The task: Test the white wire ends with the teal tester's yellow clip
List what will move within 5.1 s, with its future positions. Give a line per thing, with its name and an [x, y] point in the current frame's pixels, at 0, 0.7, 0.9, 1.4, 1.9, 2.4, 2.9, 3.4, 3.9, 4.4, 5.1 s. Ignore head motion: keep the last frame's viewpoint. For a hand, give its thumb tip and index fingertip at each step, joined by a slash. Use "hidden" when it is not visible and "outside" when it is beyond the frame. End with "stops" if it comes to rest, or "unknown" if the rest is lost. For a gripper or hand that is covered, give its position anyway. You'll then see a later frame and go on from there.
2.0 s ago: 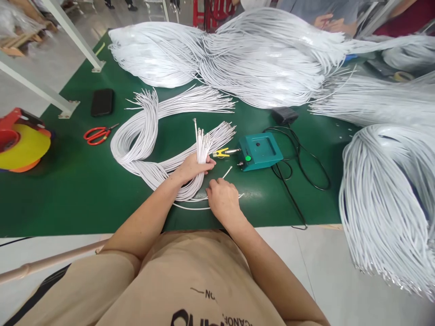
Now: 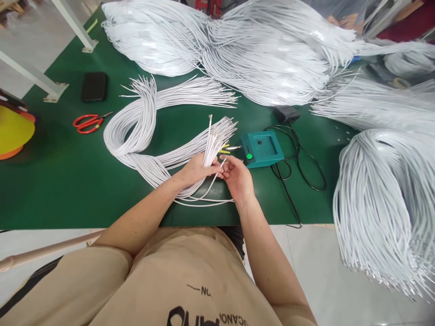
bundle of white wires: [210, 152] [208, 151] [208, 151] [207, 150] [208, 151] [208, 151] [203, 148] [201, 144] [204, 145] [198, 145] [203, 148]
left hand: [223, 170]/[218, 168] [222, 168]/[216, 165] [222, 168]/[215, 166] [221, 168]/[216, 165] [222, 168]/[224, 154] [222, 167]/[220, 165] [217, 162]/[218, 150] [215, 155]/[213, 145] [212, 159]/[213, 147] [213, 158]/[211, 146] [217, 160]/[213, 154]
right hand: [227, 156]/[222, 159] [230, 158]/[228, 162] [234, 147]/[221, 153] [226, 154]/[221, 157] [226, 151]/[222, 159] [225, 155]/[223, 158] [220, 153]/[218, 158] [230, 149]/[225, 147] [230, 145]/[225, 144] [223, 150]/[223, 145] [217, 142]/[221, 149]

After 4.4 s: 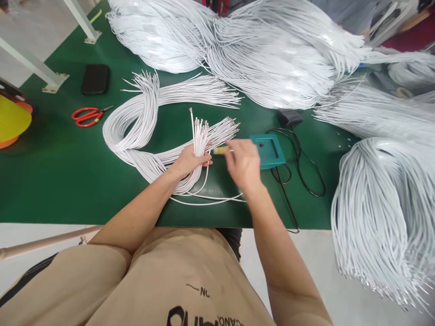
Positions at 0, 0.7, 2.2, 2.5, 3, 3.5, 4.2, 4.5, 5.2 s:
left hand: [214, 158]/[212, 146] [218, 161]/[214, 154] [218, 156]/[209, 153] [218, 158]/[209, 154] [219, 159]/[210, 156] [219, 159]/[214, 153] [219, 162]/[218, 155] [216, 160]/[217, 150] [216, 158]/[214, 146]
right hand: [225, 151]/[224, 146] [219, 142]/[222, 149] [216, 144]/[215, 149] [220, 146]/[222, 154] [222, 141]/[219, 150] [222, 146]/[220, 148] [224, 145]/[219, 148] [220, 149]/[217, 155] [232, 148]/[229, 150]

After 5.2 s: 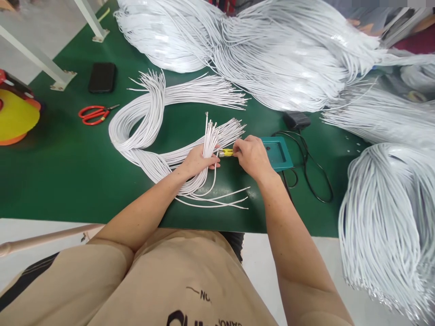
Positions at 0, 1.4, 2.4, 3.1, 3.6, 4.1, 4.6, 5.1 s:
left hand: [222, 160]/[219, 147] [220, 161]/[217, 154] [222, 160]/[216, 157] [223, 160]/[216, 159] [223, 160]/[221, 151] [224, 163]/[225, 153] [222, 162]/[222, 155] [223, 163]/[226, 151]
right hand: [238, 151]/[234, 153] [214, 178]/[215, 186] [223, 148]/[224, 150] [229, 137]/[224, 152] [224, 149]/[225, 150] [229, 143]/[228, 155] [227, 142]/[226, 154] [225, 149]/[224, 153]

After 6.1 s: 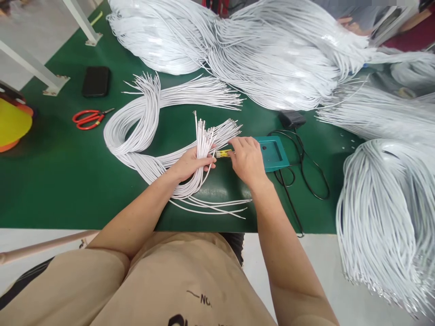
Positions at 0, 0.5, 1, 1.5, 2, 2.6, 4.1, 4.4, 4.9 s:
left hand: [216, 160]/[216, 148] [218, 162]/[216, 149] [218, 162]/[216, 152] [217, 161]/[215, 154] [219, 162]/[216, 157] [220, 161]/[212, 159] [219, 159]/[208, 156] [219, 158]/[214, 150] [217, 158]/[217, 147]
right hand: [229, 151]/[226, 149] [237, 152]/[230, 156] [246, 143]/[252, 132] [201, 179]/[200, 181] [224, 153]/[223, 158] [222, 141]/[223, 144] [218, 140]/[221, 156] [220, 147]/[218, 153] [226, 151]/[222, 149]

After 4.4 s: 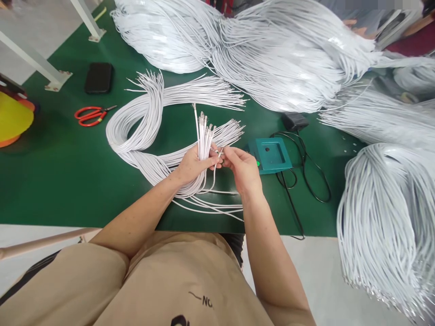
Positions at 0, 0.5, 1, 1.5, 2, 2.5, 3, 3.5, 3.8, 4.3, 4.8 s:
left hand: [223, 159]/[217, 150] [220, 159]/[220, 148] [221, 159]/[219, 148] [220, 162]/[219, 151] [220, 160]/[218, 147] [222, 161]/[219, 155] [222, 160]/[215, 158] [221, 161]/[214, 159] [223, 161]/[215, 157] [224, 161]/[213, 159] [223, 160]/[215, 156]
right hand: [224, 147]/[222, 154] [230, 151]/[225, 149] [238, 152]/[233, 156] [247, 145]/[254, 132] [201, 184]/[201, 188] [226, 160]/[224, 166] [221, 147]/[225, 150] [220, 147]/[223, 151] [224, 148]/[223, 150] [227, 138]/[222, 149] [224, 148]/[222, 150]

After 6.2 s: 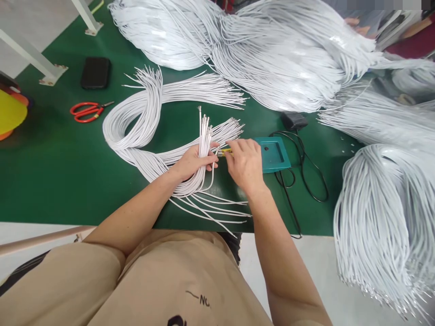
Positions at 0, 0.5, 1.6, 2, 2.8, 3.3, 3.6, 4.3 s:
left hand: [219, 159]/[220, 147] [220, 159]/[217, 146] [220, 160]/[218, 148] [219, 161]/[216, 149] [218, 161]/[215, 148] [219, 163]/[218, 156] [219, 162]/[219, 155] [222, 163]/[213, 159]
right hand: [228, 152]/[225, 151] [231, 151]/[227, 152] [236, 153]/[231, 152] [235, 151]/[230, 152] [208, 173]/[205, 174] [206, 186]/[206, 190] [210, 170]/[211, 177] [218, 150]/[220, 154]

